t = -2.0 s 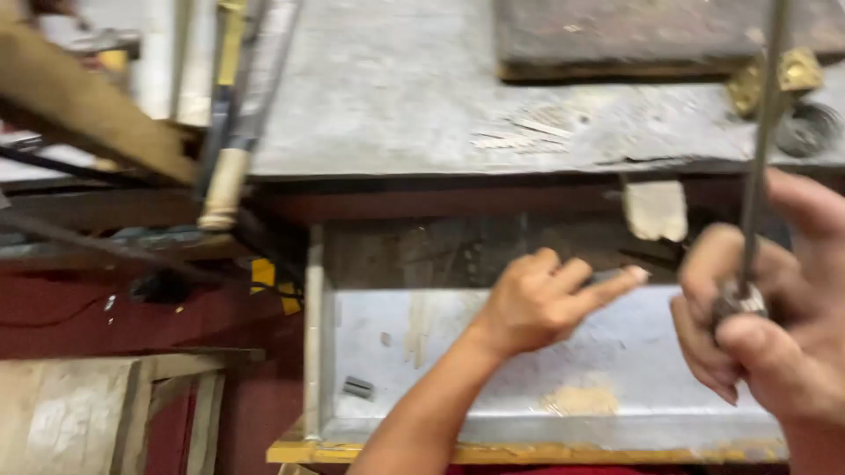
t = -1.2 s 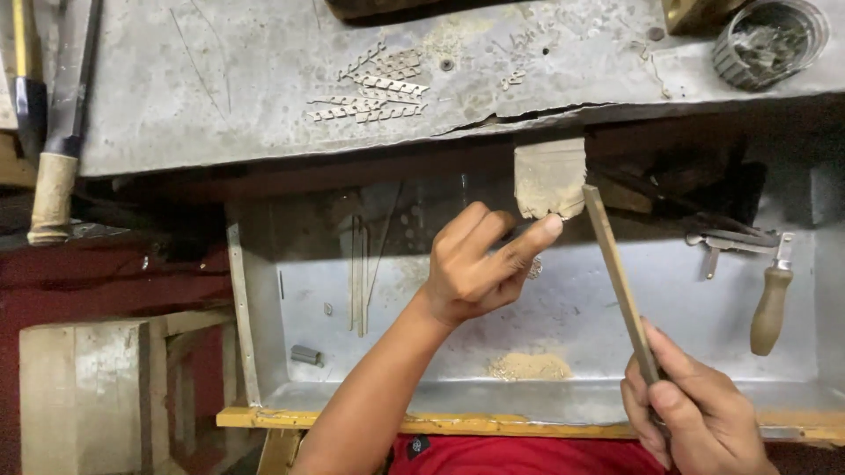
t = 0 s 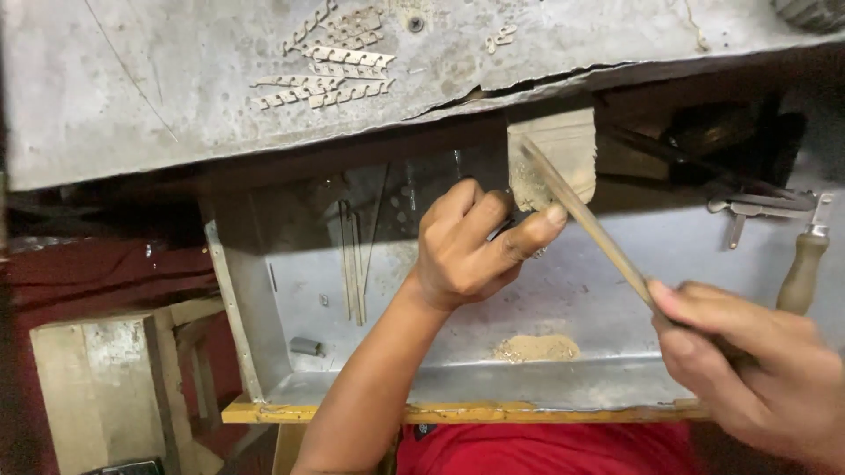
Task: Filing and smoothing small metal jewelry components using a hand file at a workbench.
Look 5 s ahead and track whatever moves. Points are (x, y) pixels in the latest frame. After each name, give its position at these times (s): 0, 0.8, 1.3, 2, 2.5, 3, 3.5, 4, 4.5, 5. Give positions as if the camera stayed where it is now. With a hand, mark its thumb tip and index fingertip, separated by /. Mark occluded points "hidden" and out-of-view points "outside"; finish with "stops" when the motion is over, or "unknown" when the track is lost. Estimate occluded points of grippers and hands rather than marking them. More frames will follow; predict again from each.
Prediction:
large flat hand file: (605, 243) (541, 184) (609, 237) (752, 159) (775, 162) (783, 169) (644, 234) (614, 231) (653, 289) (661, 200)
red-handled pliers: (503, 227) (506, 229) (512, 223) (573, 303) (558, 304) (549, 310) (514, 232) (510, 222) stops
left hand: (517, 226)/(562, 213) (512, 217)/(556, 220) (538, 219)/(569, 212) (581, 324)/(612, 281) (579, 321)/(603, 282) (574, 319)/(603, 280) (508, 234)/(569, 209) (552, 205)/(581, 211) (557, 206)/(579, 216) (558, 203)/(575, 210)
right hand: (673, 339)/(650, 280) (617, 275)/(598, 229) (666, 338)/(647, 283) (623, 297)/(620, 267) (634, 288)/(627, 269) (627, 293)/(632, 276) (679, 355)/(680, 287) (669, 338)/(655, 283) (719, 403)/(710, 333) (719, 336)/(708, 256)

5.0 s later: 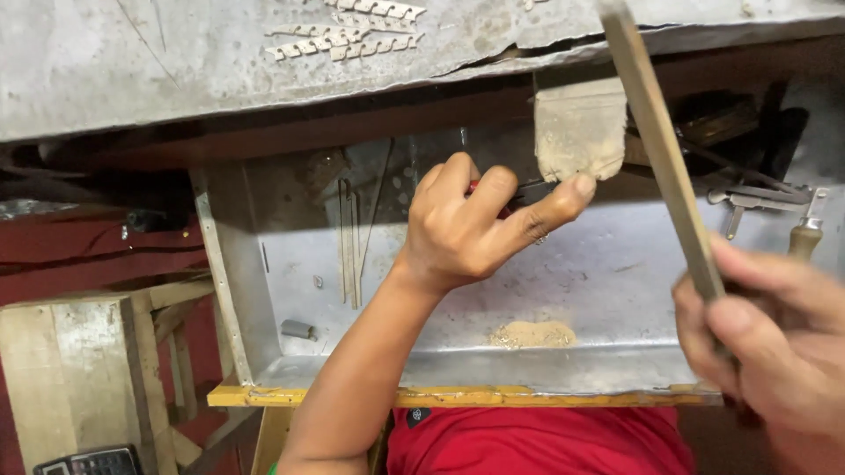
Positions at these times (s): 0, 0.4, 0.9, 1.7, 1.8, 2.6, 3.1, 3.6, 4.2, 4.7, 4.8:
large flat hand file: (673, 178) (616, 190) (705, 124) (776, 142) (770, 143) (774, 133) (655, 252) (636, 239) (660, 266) (671, 218) (672, 266)
red-handled pliers: (515, 197) (521, 196) (578, 259) (557, 279) (555, 276) (580, 265) (532, 204) (531, 196) (531, 186) stops
small metal jewelry link: hidden hidden (626, 239) (634, 262) (632, 259) (629, 242) (596, 183) (597, 185) (603, 184) stops
left hand: (568, 180)/(591, 183) (566, 189)/(591, 183) (572, 262)/(595, 242) (578, 296)/(599, 253) (577, 293)/(597, 249) (580, 273)/(603, 241) (541, 209)/(584, 191) (559, 196)/(585, 191) (564, 185)/(587, 195) (570, 190)/(588, 189) (581, 191)/(587, 191)
right hand: (725, 313)/(718, 234) (670, 294)/(660, 242) (630, 252)/(625, 225) (639, 268)/(631, 241) (635, 262)/(629, 239) (643, 243)/(631, 213) (692, 365)/(683, 294) (692, 349)/(677, 284) (721, 375)/(706, 305) (733, 329)/(696, 275) (738, 372)/(712, 305)

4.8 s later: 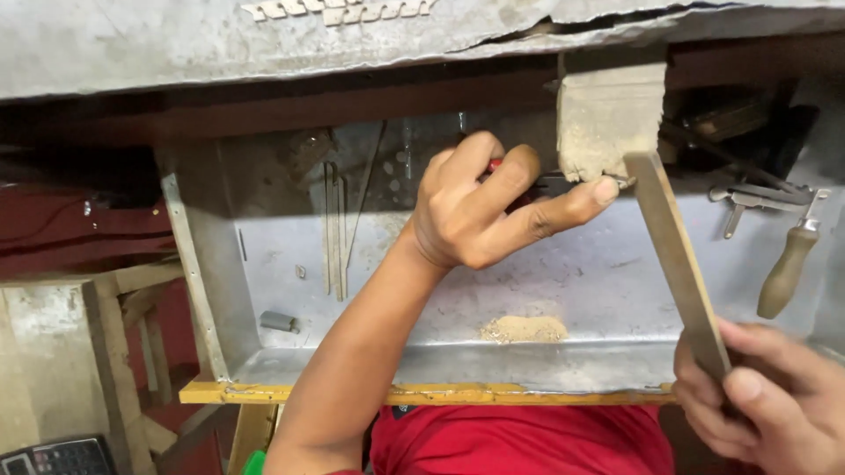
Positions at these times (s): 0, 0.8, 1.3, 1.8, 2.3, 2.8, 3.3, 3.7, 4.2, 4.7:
large flat hand file: (681, 270) (681, 256) (703, 235) (604, 158) (639, 186) (713, 237) (746, 216) (717, 226) (737, 226) (727, 254)
red-handled pliers: (539, 182) (536, 181) (538, 185) (543, 184) (538, 185) (438, 230) (408, 148) (432, 130) (298, 153) (511, 197)
small metal jewelry link: (625, 181) (623, 177) hidden hidden hidden (505, 237) (487, 3) hidden hidden hidden
left hand: (591, 188)/(603, 191) (578, 178)/(607, 189) (573, 176)/(609, 191) (576, 180)/(611, 175) (571, 173)/(613, 187) (479, 214)/(483, 247) (416, 125)/(448, 31) (426, 154)/outside (377, 176)/(385, 170) (483, 226)/(487, 235)
right hand: (745, 384)/(723, 314) (746, 378)/(725, 302) (753, 353)/(710, 331) (686, 276)/(670, 203) (694, 290)/(696, 241) (765, 340)/(759, 267) (769, 313)/(789, 254) (760, 310)/(769, 259) (752, 304)/(772, 252) (712, 329)/(734, 289)

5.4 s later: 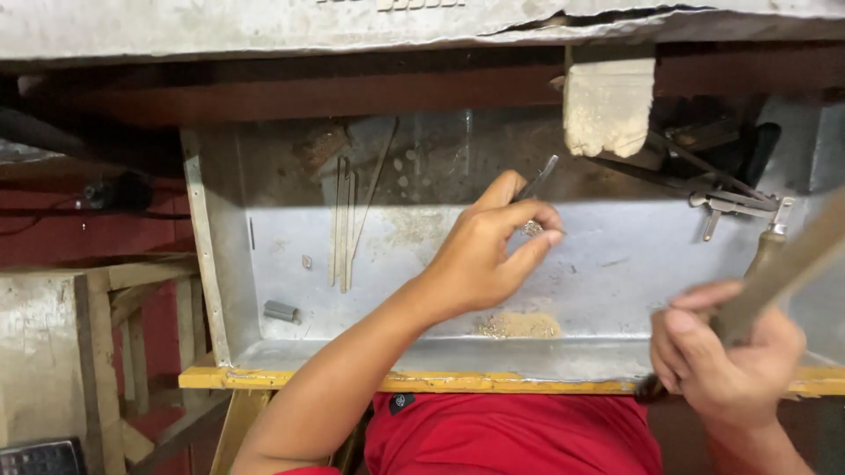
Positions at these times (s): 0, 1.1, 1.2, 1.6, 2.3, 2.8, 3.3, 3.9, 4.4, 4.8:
large flat hand file: (782, 270) (755, 180) (765, 166) (753, 160) (753, 172) (753, 161) (700, 169) (639, 252) (626, 191) (656, 240)
red-handled pliers: (527, 193) (587, 237) (590, 238) (603, 233) (553, 262) (552, 264) (558, 221) (539, 174) stops
small metal jewelry link: (562, 234) (635, 232) (633, 232) (631, 226) (617, 217) (615, 226) (617, 206) (605, 156) (607, 154) (612, 155)
left hand: (551, 235)/(555, 233) (549, 256)/(591, 214) (547, 252)/(596, 218) (553, 240)/(602, 222) (553, 262)/(605, 213) (552, 264)/(602, 219) (560, 233)/(599, 210) (540, 163)/(599, 165) (542, 152)/(607, 161) (553, 159)/(606, 163)
right hand: (677, 311)/(678, 305) (645, 229)/(642, 231) (647, 230)/(641, 232) (644, 226)/(634, 231) (619, 228)/(625, 216) (620, 230)/(616, 223) (696, 272)/(680, 186) (687, 344)/(667, 286) (674, 300)/(662, 221) (712, 343)/(683, 269)

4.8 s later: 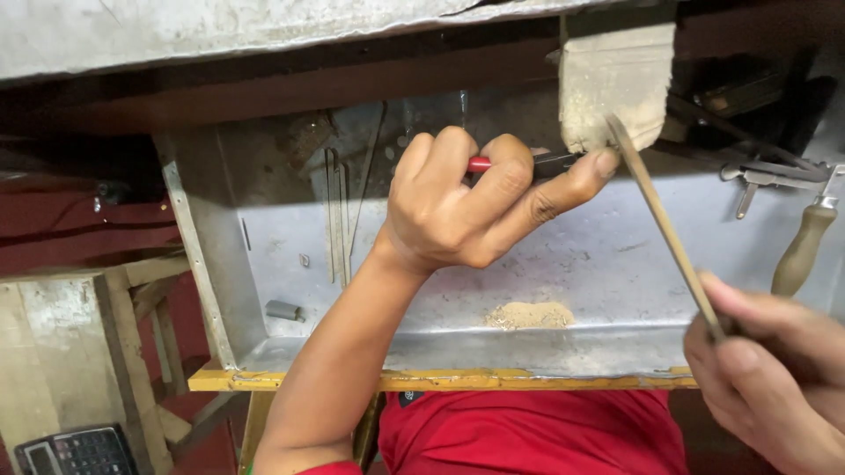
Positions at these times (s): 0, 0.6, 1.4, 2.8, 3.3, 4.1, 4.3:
large flat hand file: (671, 237) (672, 247) (652, 206) (593, 143) (660, 213) outside outside
red-handled pliers: (533, 166) (536, 167) (533, 163) (535, 166) (536, 165) (575, 252) (576, 254)
small metal jewelry link: (615, 148) (617, 147) hidden hidden hidden (667, 224) (660, 225)
left hand: (547, 152)/(607, 160) (550, 159)/(602, 158) (560, 153)/(601, 155) (561, 166)/(599, 161) (560, 154)/(606, 158) (603, 266)/(632, 220) (602, 266)/(638, 222)
right hand: (733, 358)/(702, 271) (722, 359)/(711, 282) (724, 316)/(694, 249) (653, 240)/(663, 189) (733, 325)/(696, 254) (672, 228)/(658, 207) (661, 228)/(665, 212)

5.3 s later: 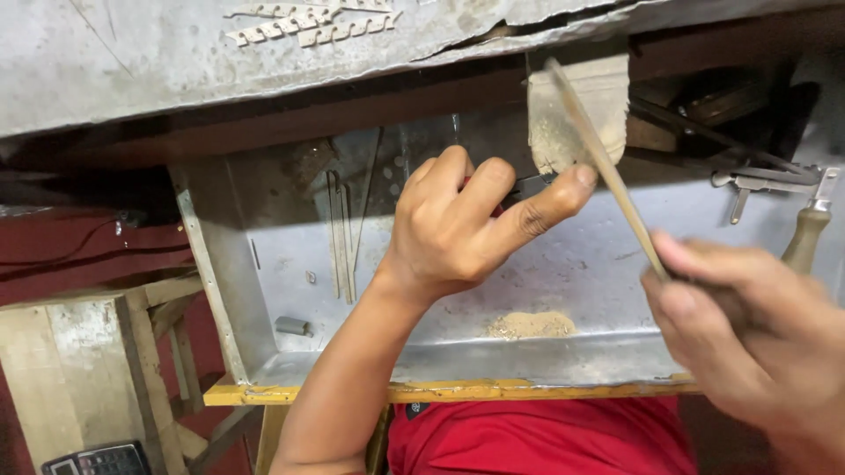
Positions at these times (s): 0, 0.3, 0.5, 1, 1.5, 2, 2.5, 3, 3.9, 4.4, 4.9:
large flat hand file: (618, 189) (665, 174) (653, 258) (679, 215) (574, 133) (800, 166) (796, 203) (781, 157) (756, 160) (639, 253) (651, 225)
red-handled pliers: (518, 190) (514, 187) (516, 188) (516, 188) (515, 190) (546, 265) (542, 267) (534, 277) (519, 230) (518, 192) (515, 188)
small metal jewelry link: (609, 187) (603, 174) (599, 166) (608, 184) (618, 204) (629, 225) (618, 229) (617, 257) (604, 202) (593, 175) hidden
left hand: (543, 182)/(587, 175) (543, 172)/(586, 173) (575, 170)/(587, 175) (562, 173)/(589, 172) (554, 184)/(583, 167) (577, 273)/(599, 227) (568, 268)/(594, 229) (555, 285)/(576, 249) (548, 222)/(577, 208) (545, 176)/(579, 178) (531, 177)/(575, 179)
right hand: (670, 297)/(663, 238) (726, 306)/(707, 243) (713, 357)/(688, 307) (735, 323)/(718, 263) (650, 246)/(648, 180) (624, 237)/(631, 214) (625, 240)/(644, 229) (619, 256)/(610, 245) (735, 293)/(722, 153) (693, 356)/(678, 291) (715, 334)/(696, 264)

